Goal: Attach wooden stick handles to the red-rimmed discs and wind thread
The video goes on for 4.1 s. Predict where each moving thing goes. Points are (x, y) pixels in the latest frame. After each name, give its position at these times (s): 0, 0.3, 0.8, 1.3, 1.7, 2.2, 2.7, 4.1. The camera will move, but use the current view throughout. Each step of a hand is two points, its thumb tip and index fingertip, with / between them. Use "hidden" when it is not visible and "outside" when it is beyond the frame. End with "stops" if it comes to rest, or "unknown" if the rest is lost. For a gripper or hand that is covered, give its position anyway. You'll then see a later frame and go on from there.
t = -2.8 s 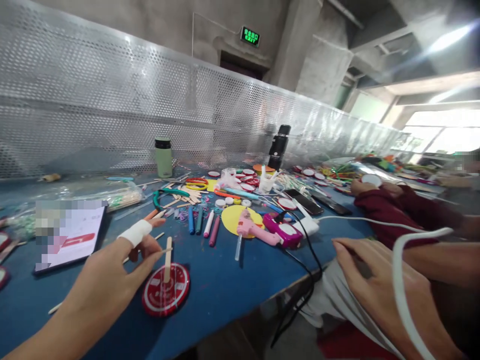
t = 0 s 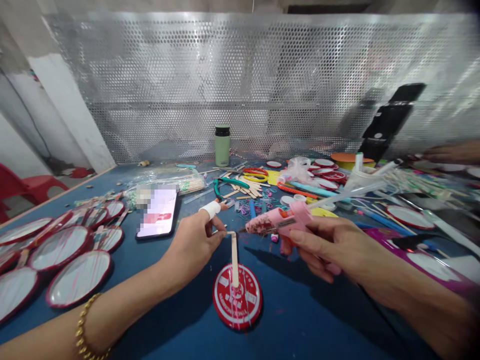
pink hot glue gun: (289, 220) (281, 221) (278, 220) (278, 218) (277, 219) (278, 218) (280, 218) (300, 211)
left hand: (220, 231)/(224, 229) (214, 226)/(217, 229) (215, 227)/(215, 231) (215, 227)/(218, 227) (215, 227)/(220, 222) (215, 226)/(222, 217) (215, 226)/(222, 220) (223, 233)/(231, 231)
right hand: (285, 229)/(285, 251) (274, 233)/(280, 254) (272, 231)/(279, 252) (272, 230)/(282, 252) (271, 229)/(282, 251) (272, 230)/(284, 252) (273, 230)/(285, 253) (292, 217)/(302, 244)

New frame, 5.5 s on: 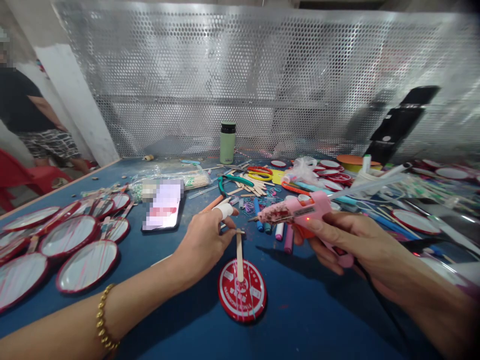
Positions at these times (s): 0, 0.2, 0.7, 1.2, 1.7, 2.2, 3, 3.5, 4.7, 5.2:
pink hot glue gun: (306, 210) (307, 210) (307, 210) (306, 209) (370, 212) (358, 224) (348, 234) (365, 245) stops
left hand: (233, 231)/(238, 226) (226, 222)/(235, 216) (226, 223)/(238, 218) (226, 224)/(238, 218) (225, 222)/(232, 218) (232, 231)/(234, 223) (229, 225)/(232, 219) (220, 214)/(227, 206) (229, 230)/(237, 218) (229, 229)/(237, 219)
right hand: (304, 220)/(319, 249) (305, 218)/(310, 244) (303, 218)/(304, 240) (304, 217)/(305, 241) (363, 221)/(375, 256) unknown

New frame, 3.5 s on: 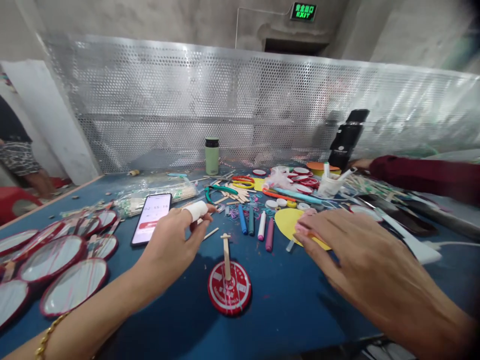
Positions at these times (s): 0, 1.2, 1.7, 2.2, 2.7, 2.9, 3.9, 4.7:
left hand: (207, 220)/(212, 213) (216, 235)/(223, 223) (216, 234)/(222, 224) (215, 234)/(222, 224) (205, 217)/(208, 220) (206, 218)/(207, 223) (208, 221)/(211, 218) (212, 226)/(223, 234)
right hand: (302, 233)/(298, 229) (234, 238)/(236, 244) (233, 239)/(236, 244) (233, 238)/(235, 243) (234, 239)/(229, 241) (234, 240)/(229, 240) (233, 238)/(232, 242) (239, 238)/(238, 245)

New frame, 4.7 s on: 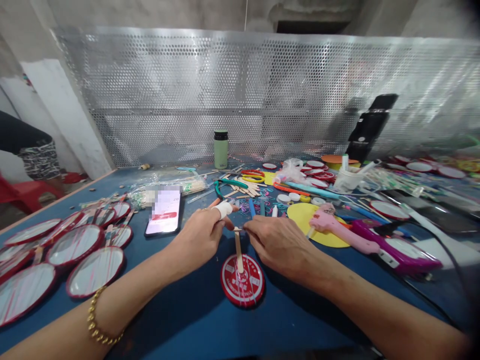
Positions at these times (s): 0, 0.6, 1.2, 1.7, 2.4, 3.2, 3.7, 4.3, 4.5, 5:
left hand: (224, 220)/(235, 228) (225, 221)/(236, 227) (225, 222)/(234, 229) (225, 222)/(234, 229) (221, 215)/(228, 222) (220, 223)/(231, 226) (219, 220)/(232, 214) (220, 223)/(232, 222) (220, 223)/(232, 222) (223, 224)/(236, 224)
right hand: (251, 232)/(251, 239) (252, 233)/(252, 240) (251, 233)/(252, 240) (252, 231)/(251, 238) (248, 238)/(244, 240) (257, 223)/(245, 222) (255, 224)/(244, 225) (255, 228)/(243, 227) (255, 228)/(244, 228) (254, 231)/(245, 235)

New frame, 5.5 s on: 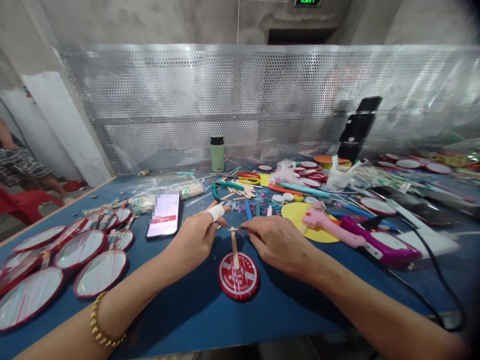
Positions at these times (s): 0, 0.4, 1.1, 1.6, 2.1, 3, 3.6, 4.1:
long thin wooden stick: hidden (206, 236) (204, 238) (200, 224) (199, 211) (198, 217) stops
left hand: (217, 222)/(229, 223) (213, 221)/(224, 224) (198, 237)/(206, 235) (202, 202)/(201, 196) (216, 200)/(209, 198) (261, 315)/(236, 260) (255, 305)/(243, 251) (252, 296)/(244, 244)
right hand: (249, 230)/(241, 234) (249, 230)/(242, 236) (252, 227)/(244, 230) (251, 225)/(249, 233) (252, 225)/(251, 235) (252, 222)/(247, 223) stops

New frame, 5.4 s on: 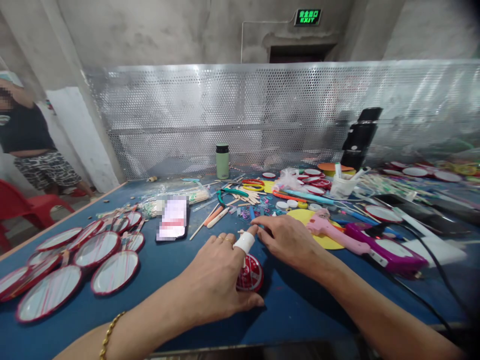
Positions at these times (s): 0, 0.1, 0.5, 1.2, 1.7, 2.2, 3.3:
left hand: (263, 304)/(250, 244) (263, 304)/(250, 244) (262, 304)/(250, 241) (265, 305)/(251, 240) (265, 305)/(253, 234) stops

